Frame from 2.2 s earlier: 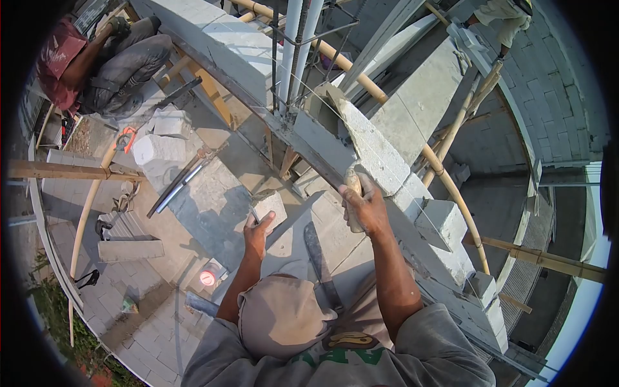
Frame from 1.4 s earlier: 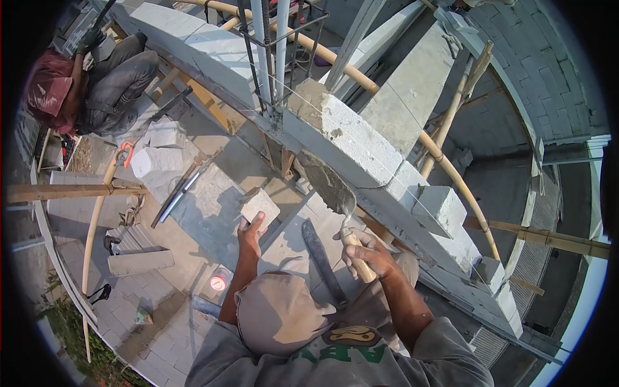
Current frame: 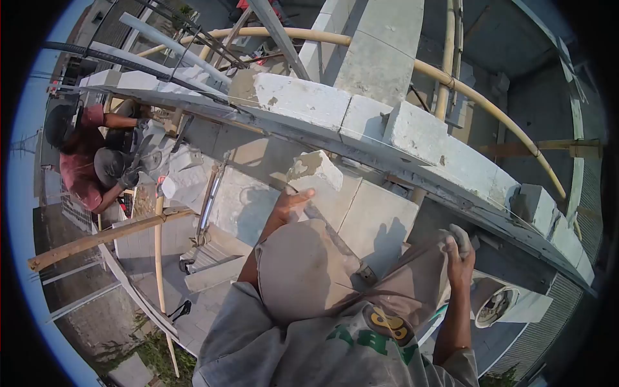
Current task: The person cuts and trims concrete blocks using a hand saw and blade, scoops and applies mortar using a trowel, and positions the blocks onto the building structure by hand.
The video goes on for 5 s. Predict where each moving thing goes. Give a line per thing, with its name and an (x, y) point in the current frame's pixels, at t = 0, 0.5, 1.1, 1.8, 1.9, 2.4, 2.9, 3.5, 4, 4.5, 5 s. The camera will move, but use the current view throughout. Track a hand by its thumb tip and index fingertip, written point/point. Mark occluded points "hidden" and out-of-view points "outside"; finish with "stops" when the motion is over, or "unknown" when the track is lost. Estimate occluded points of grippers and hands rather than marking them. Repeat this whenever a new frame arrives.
small cut concrete block: (315, 175) (259, 173) (214, 80) (223, 86) (224, 84) (231, 81) stops
left hand: (313, 201)/(316, 170) (255, 194)/(269, 148) (234, 120)/(222, 110) (239, 98)/(216, 94) (239, 97)/(219, 95) (241, 100)/(223, 99) (240, 100)/(224, 99) (240, 99)/(223, 99) (239, 99)/(225, 100) (240, 103)/(218, 97) (239, 103)/(220, 97)
right hand: (451, 237)/(451, 228) (262, 169)/(275, 157) (208, 88)/(221, 58) (209, 83)/(222, 60) (212, 73)/(225, 55) (224, 66)/(237, 64) stops

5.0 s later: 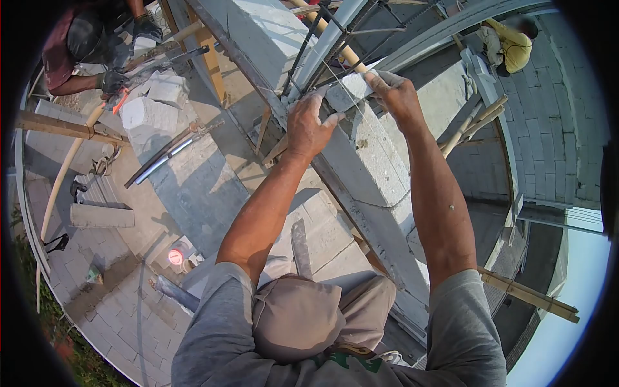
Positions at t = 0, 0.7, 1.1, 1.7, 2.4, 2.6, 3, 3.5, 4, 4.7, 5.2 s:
left hand: (338, 115)/(325, 90) (340, 118)/(324, 90) (340, 121)/(318, 87) (341, 114)/(327, 92) (345, 115)/(324, 90) (341, 119)/(319, 86) (318, 132)/(295, 105) (270, 195)/(251, 178) (276, 205)/(260, 190) (269, 206)/(257, 194) (266, 208)/(256, 198)
right hand: (368, 76)/(369, 81) (367, 77)/(368, 82) (380, 77)/(379, 81) (371, 78)/(369, 89) (371, 80)/(371, 90) (390, 79)/(389, 85) (457, 182)/(454, 169) (473, 252)/(471, 237) (336, 278)/(339, 267) (308, 290)/(314, 283) (315, 289)/(321, 280)

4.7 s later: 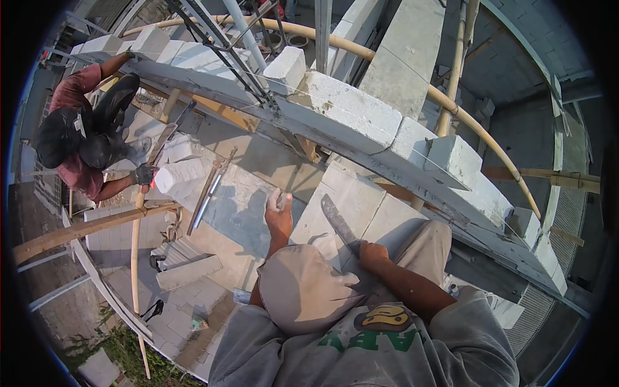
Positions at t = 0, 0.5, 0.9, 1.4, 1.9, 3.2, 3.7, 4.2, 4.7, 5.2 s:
left hand: (288, 196)/(279, 191) (288, 198)/(280, 194) (279, 212)/(268, 207) (311, 230)/(291, 217) (339, 352)/(310, 335) (365, 380)/(357, 375) outside outside/(363, 381) outside outside
right hand: (360, 257)/(366, 249) (362, 253)/(369, 243) (377, 249)/(378, 235) (414, 315)/(423, 303) (494, 322)/(495, 313) (527, 368)/(526, 355) unknown

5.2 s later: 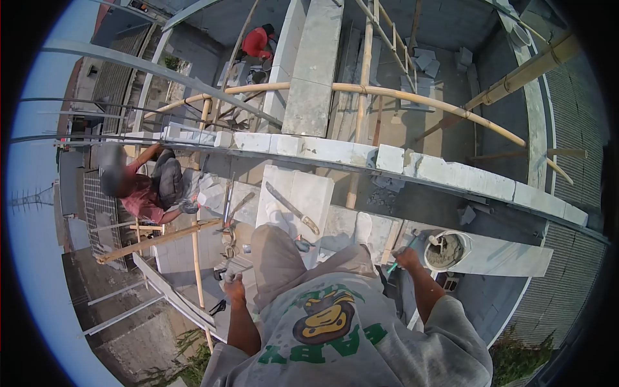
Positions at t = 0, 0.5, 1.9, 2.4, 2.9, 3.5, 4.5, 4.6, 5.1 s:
left hand: (240, 273)/(234, 271) (250, 265)/(242, 261) (254, 251)/(250, 246) (258, 250)/(254, 244) (258, 242)/(257, 237) (259, 195)/(264, 192) (244, 173)/(253, 173) (245, 172)/(254, 173) (253, 173)/(262, 174)
right hand: (391, 257)/(396, 257) (378, 261)/(383, 263) (400, 234)/(405, 237) (395, 231)/(401, 233) (405, 227)/(410, 227) (361, 199)/(369, 198) (275, 144)/(297, 138) (279, 134)/(300, 132) (310, 128)/(325, 130)

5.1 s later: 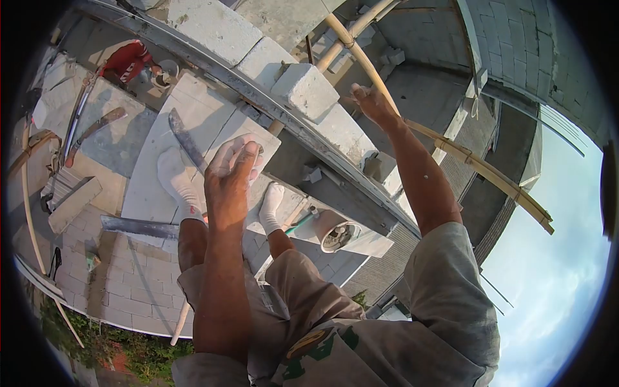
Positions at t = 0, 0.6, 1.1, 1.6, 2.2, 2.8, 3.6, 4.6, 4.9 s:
chunky cube-shaped concrete block: (306, 92) (300, 84) (316, 90) (378, 126) (401, 253) (444, 297) (460, 312) (463, 320) (461, 314)
left hand: (250, 144)/(251, 141) (300, 166)/(289, 158) (301, 166)/(292, 157) (303, 163)/(296, 153) (397, 294)/(377, 234) (439, 330)/(420, 291) (462, 351)/(449, 326) (464, 355)/(459, 317) (468, 349)/(461, 318)
right hand: (352, 87)/(356, 98) (288, 77)/(333, 84) (326, 71)/(327, 83) (422, 139)/(394, 113) (435, 231)/(394, 219) (459, 290)/(445, 266) (472, 319)/(460, 280) (460, 330)/(466, 285) (463, 312)/(450, 288)

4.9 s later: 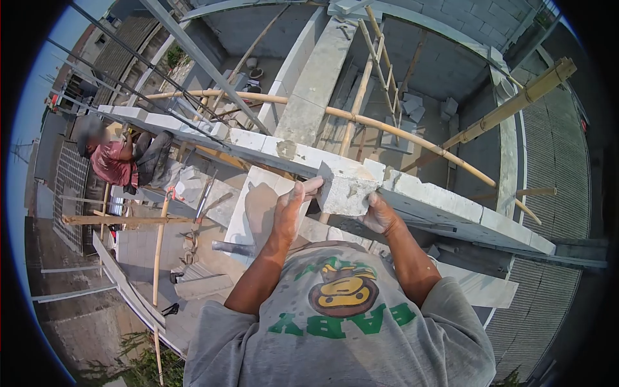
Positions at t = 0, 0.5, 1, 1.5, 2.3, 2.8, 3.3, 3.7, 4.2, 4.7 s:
wooden-handled mortar trowel: (404, 266) (404, 266) (404, 266) (404, 266) (404, 266) (404, 270) (408, 273) (404, 278) stops
chunky cube-shaped concrete block: (346, 189) (342, 198) (305, 215) (281, 222) (347, 225) (349, 215) (339, 208) (337, 207) (331, 206) (328, 208)
left hand: (296, 184)/(317, 179) (314, 188)/(312, 177) (297, 214)/(299, 206) (275, 219)/(272, 216) (340, 214)/(343, 216) (346, 203)/(349, 205) (334, 197)/(338, 196) (330, 198)/(337, 198) (321, 199)/(330, 199) (316, 204)/(324, 204)
right hand: (373, 196)/(348, 182) (369, 196)/(344, 191) (319, 214)/(317, 223) (327, 267)/(336, 265) (400, 261)/(396, 264) (402, 267)/(399, 271) (405, 276)/(406, 276) (401, 280)/(404, 282) (405, 281)/(407, 283) (404, 276)/(404, 279)

